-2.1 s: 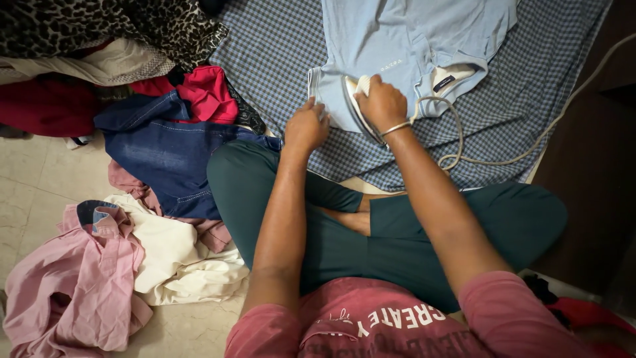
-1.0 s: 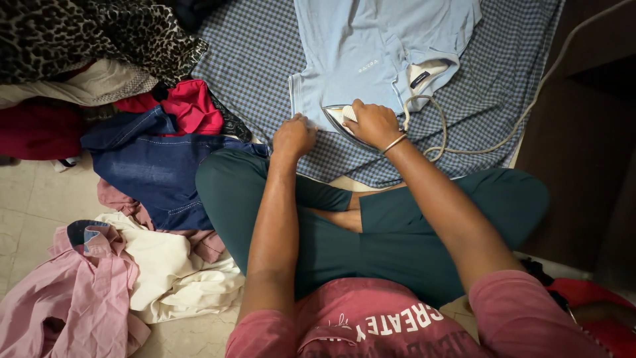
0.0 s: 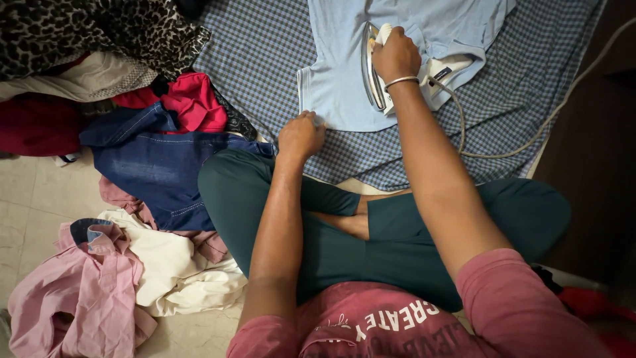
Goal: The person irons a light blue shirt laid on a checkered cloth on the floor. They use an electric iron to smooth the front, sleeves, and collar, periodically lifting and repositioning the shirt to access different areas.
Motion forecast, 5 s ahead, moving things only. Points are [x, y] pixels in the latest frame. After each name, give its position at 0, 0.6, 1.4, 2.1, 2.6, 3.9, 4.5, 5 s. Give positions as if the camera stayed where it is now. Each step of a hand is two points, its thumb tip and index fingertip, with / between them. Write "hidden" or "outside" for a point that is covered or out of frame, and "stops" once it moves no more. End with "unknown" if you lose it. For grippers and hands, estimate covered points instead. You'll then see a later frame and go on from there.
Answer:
white electric iron: [381, 68] [381, 84] [363, 113] [354, 99] [332, 84] [381, 85] [365, 100] [369, 54]
right hand: [374, 45]/[394, 39] [375, 65]/[395, 58] [354, 105]/[371, 94] [347, 89]/[364, 78] [322, 74]/[336, 62] [376, 64]/[396, 57] [355, 86]/[372, 77] [362, 32]/[379, 23]

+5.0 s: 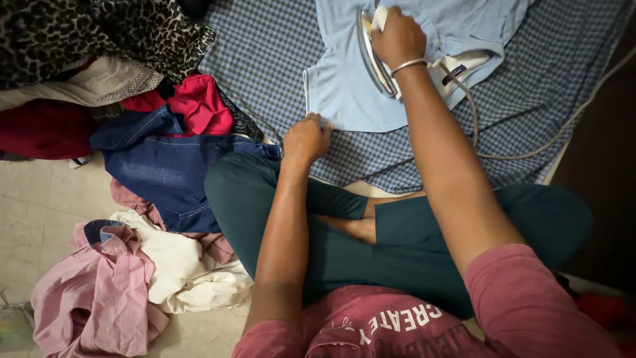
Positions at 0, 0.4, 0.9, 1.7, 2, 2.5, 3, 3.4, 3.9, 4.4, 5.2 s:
white electric iron: [380, 53] [388, 44] [398, 82] [392, 149] [413, 160] outside outside outside [595, 81] stops
light blue polo shirt: [431, 30] [431, 30] [431, 30] [431, 30] [431, 30] [431, 30] [431, 30] [431, 30] [431, 30] [417, 40] [345, 52]
left hand: [329, 126]/[317, 119] [329, 125]/[317, 117] [329, 125]/[317, 122] [331, 127]/[318, 125] [330, 126]/[318, 122] [330, 124]/[318, 121] [331, 120]/[317, 112] [329, 120]/[315, 113] [331, 117]/[318, 105] [323, 123]/[306, 114] [200, 94]/[196, 93]
right hand: [373, 30]/[390, 21] [380, 23]/[396, 15] [385, 50]/[405, 41] [367, 121]/[378, 108] [379, 135]/[389, 122] [526, 51]/[526, 47] [629, 38]/[629, 38] [577, 49]/[581, 47] [542, 71]/[560, 76] [421, 127]/[442, 102] [327, 154]/[334, 151]

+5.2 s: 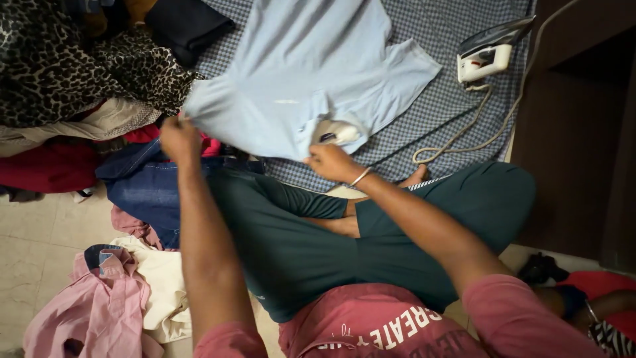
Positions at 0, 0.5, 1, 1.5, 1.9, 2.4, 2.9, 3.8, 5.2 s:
light blue polo shirt: [310, 72] [298, 88] [295, 87] [297, 88] [294, 91] [294, 91] [294, 92] [296, 87] [296, 87]
left hand: [188, 121]/[185, 121] [207, 118]/[191, 113] [337, 157]/[323, 144] [330, 158]/[331, 149] [327, 156]/[331, 138] [327, 158]/[330, 138] [324, 164]/[330, 151] [353, 170]/[354, 139] [354, 166]/[351, 147]
right hand: [306, 161]/[312, 158] [351, 140]/[350, 130] [409, 101]/[419, 84] [422, 114]/[427, 117] [415, 109]/[421, 103] [414, 118]/[414, 107] [414, 118]/[410, 115] [371, 137]/[369, 110] unknown

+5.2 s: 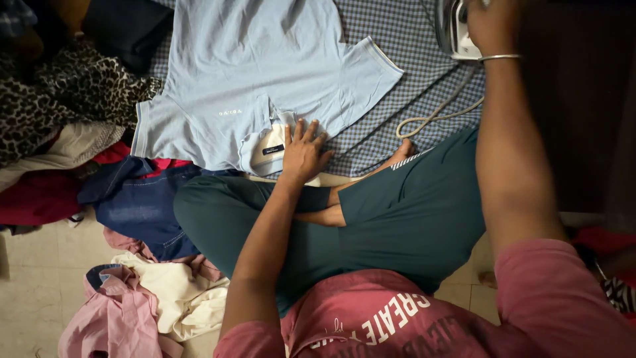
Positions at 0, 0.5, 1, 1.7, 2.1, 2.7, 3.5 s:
white electric iron: hidden [349, 107] [352, 95] [335, 113] [317, 115] [313, 115] [316, 123]
left hand: [331, 153]/[324, 134] [327, 145]/[316, 141] [325, 145]/[314, 143] [293, 128]/[274, 122] [287, 129]/[283, 131] stops

